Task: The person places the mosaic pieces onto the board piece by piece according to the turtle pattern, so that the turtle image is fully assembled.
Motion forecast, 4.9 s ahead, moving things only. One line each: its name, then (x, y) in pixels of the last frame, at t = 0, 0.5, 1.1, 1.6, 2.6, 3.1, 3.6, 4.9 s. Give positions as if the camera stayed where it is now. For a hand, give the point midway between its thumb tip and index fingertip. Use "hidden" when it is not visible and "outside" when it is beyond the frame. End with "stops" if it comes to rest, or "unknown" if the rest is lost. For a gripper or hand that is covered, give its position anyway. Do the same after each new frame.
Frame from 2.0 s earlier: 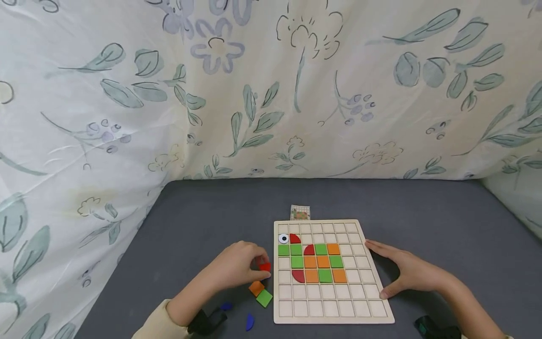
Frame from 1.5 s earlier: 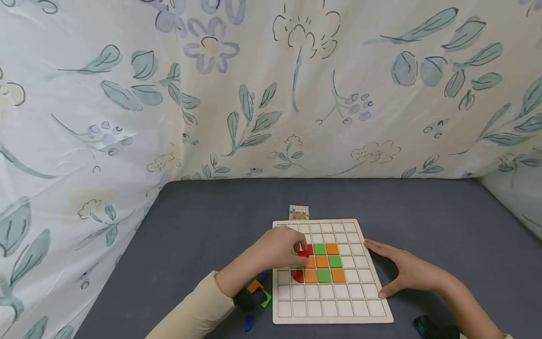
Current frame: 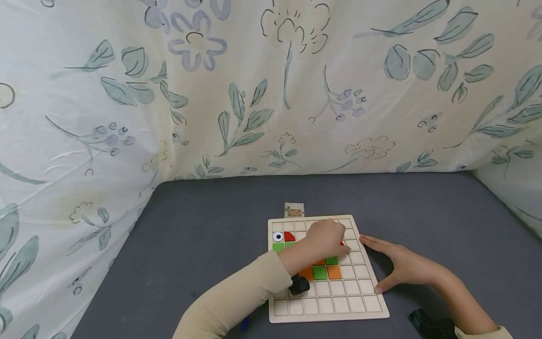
left hand: (347, 249) (352, 252) (345, 251) (342, 251) (296, 252) (253, 264) (249, 294) (253, 299)

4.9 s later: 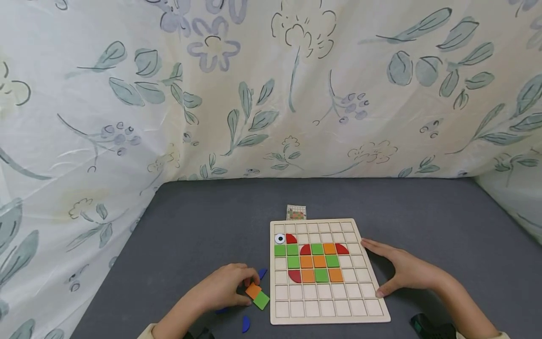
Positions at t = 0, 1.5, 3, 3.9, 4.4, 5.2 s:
orange square tile: (253, 291) (244, 281) (333, 250) (346, 258) stops
left hand: (257, 299) (248, 287) (338, 254) (349, 264) (351, 266) (342, 276)

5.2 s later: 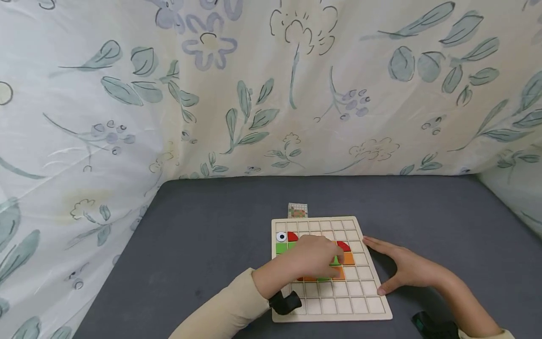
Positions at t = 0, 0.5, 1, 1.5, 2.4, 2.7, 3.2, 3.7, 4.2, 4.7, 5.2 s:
green square tile: (263, 301) (263, 301) (263, 301) (263, 301) (264, 300) (264, 300) (261, 298) (253, 285) (294, 268) (334, 265) (351, 269)
left hand: (343, 273) (300, 272) (265, 271) (262, 280) (266, 303) (265, 306) (262, 306) (256, 292) (295, 274) (336, 269) (355, 274)

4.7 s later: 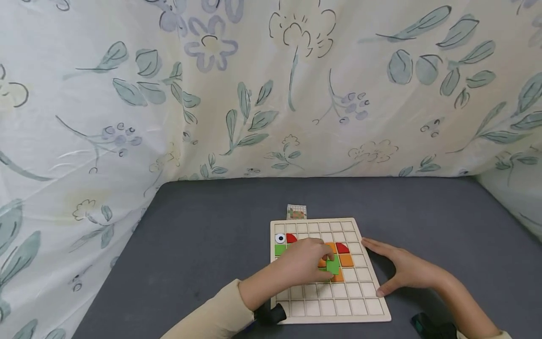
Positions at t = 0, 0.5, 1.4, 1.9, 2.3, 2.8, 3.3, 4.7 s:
green square tile: (333, 267) (350, 272) stops
blue semicircle tile: (263, 273) (263, 273) (263, 273) (263, 273) (263, 273) (263, 273) (263, 273) (251, 266)
left hand: (334, 272) (353, 276) (355, 281) (343, 290) (295, 274) (260, 266) (261, 282) (254, 270)

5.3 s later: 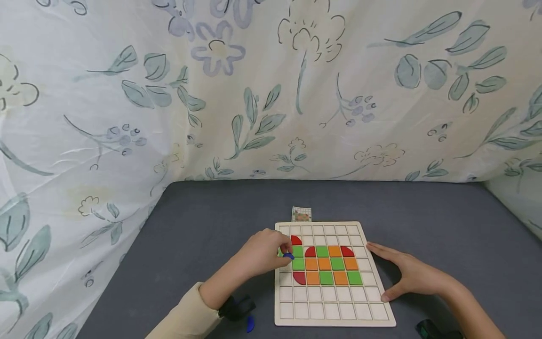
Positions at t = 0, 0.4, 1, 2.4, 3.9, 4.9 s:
blue semicircle tile: (289, 256) (318, 252) (356, 259) (366, 264) stops
left hand: (292, 259) (323, 257) (362, 265) (374, 269) (241, 284) (230, 315)

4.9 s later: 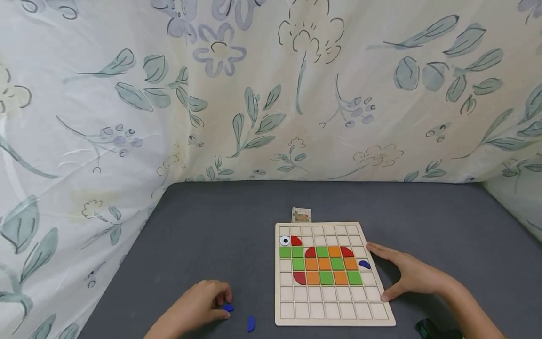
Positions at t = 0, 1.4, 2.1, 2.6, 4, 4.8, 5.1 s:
blue semicircle tile: (228, 308) (301, 287) (317, 292) (316, 293) stops
left hand: (231, 315) (305, 293) (322, 300) (320, 299) (282, 290) (250, 304) (248, 319)

